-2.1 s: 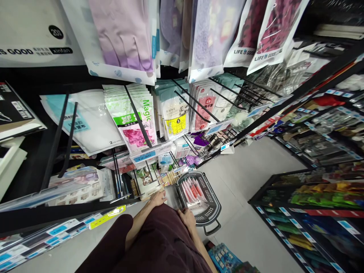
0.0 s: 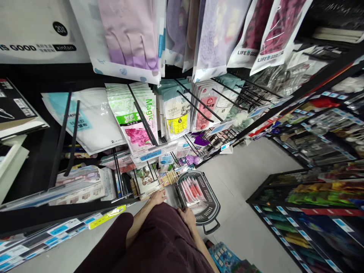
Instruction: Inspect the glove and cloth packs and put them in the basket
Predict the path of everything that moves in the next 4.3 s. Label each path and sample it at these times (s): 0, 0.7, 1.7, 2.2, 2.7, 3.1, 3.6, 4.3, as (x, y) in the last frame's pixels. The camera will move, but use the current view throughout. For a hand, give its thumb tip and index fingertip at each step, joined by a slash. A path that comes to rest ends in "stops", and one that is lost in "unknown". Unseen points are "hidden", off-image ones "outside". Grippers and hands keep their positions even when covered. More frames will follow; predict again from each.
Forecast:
left hand: (166, 197)/(165, 195) (166, 197)/(164, 195) (166, 197)/(164, 195) (166, 197)/(164, 195) (165, 197)/(164, 196) (165, 197)/(163, 195) (168, 196)/(166, 196) (173, 207)/(170, 207)

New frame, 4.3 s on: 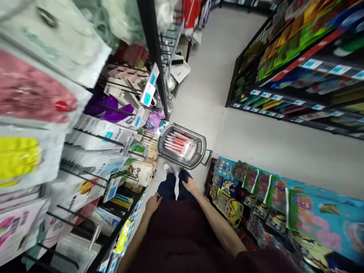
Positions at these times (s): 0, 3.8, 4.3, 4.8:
red disposable tablecloth pack: hidden (240, 177) (208, 197) (208, 194)
right hand: (183, 181)/(187, 181) (270, 189)/(252, 172) (240, 197)/(224, 189) (239, 198)/(222, 186)

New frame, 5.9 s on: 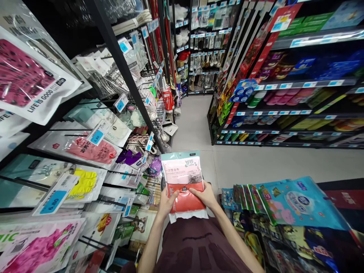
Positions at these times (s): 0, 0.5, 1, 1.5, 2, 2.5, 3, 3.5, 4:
red disposable tablecloth pack: (184, 185) (184, 189) (186, 191) (186, 191) (194, 184) (195, 186) (173, 186) (191, 183) (198, 185)
left hand: (179, 191)/(177, 185) (179, 192)/(177, 185) (174, 189)/(175, 183) (174, 188)/(175, 184) (194, 206)/(191, 187) (188, 208)/(197, 190) (171, 191)/(170, 185) (186, 206)/(184, 194) (181, 196)/(181, 189)
right hand: (191, 188)/(192, 182) (191, 187)/(192, 183) (197, 184)/(194, 185) (198, 184)/(202, 194) (206, 182)/(205, 188) (205, 181)/(202, 184) (185, 196)/(181, 201) (206, 178)/(210, 173) (213, 179)/(218, 175)

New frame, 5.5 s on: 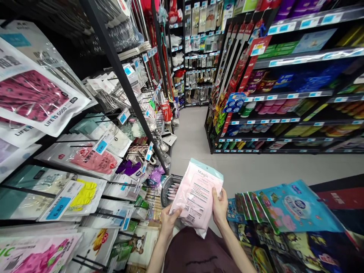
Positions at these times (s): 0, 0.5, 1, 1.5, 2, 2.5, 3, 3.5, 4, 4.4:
red disposable tablecloth pack: (197, 196) (198, 187) (225, 186) (219, 199) (206, 185) (215, 188) (217, 189) (214, 191) (217, 192) (210, 196)
left hand: (181, 209)/(181, 204) (194, 208)/(193, 199) (224, 226)/(233, 213) (213, 211)/(205, 197) (207, 200)/(199, 191) (208, 194)/(206, 192) (213, 200)/(208, 192) (217, 213)/(206, 196) (221, 213)/(211, 198) (201, 194)/(198, 190)
right hand: (213, 189)/(216, 186) (211, 192)/(208, 185) (230, 190)/(225, 183) (230, 200)/(223, 194) (223, 197)/(219, 194) unknown

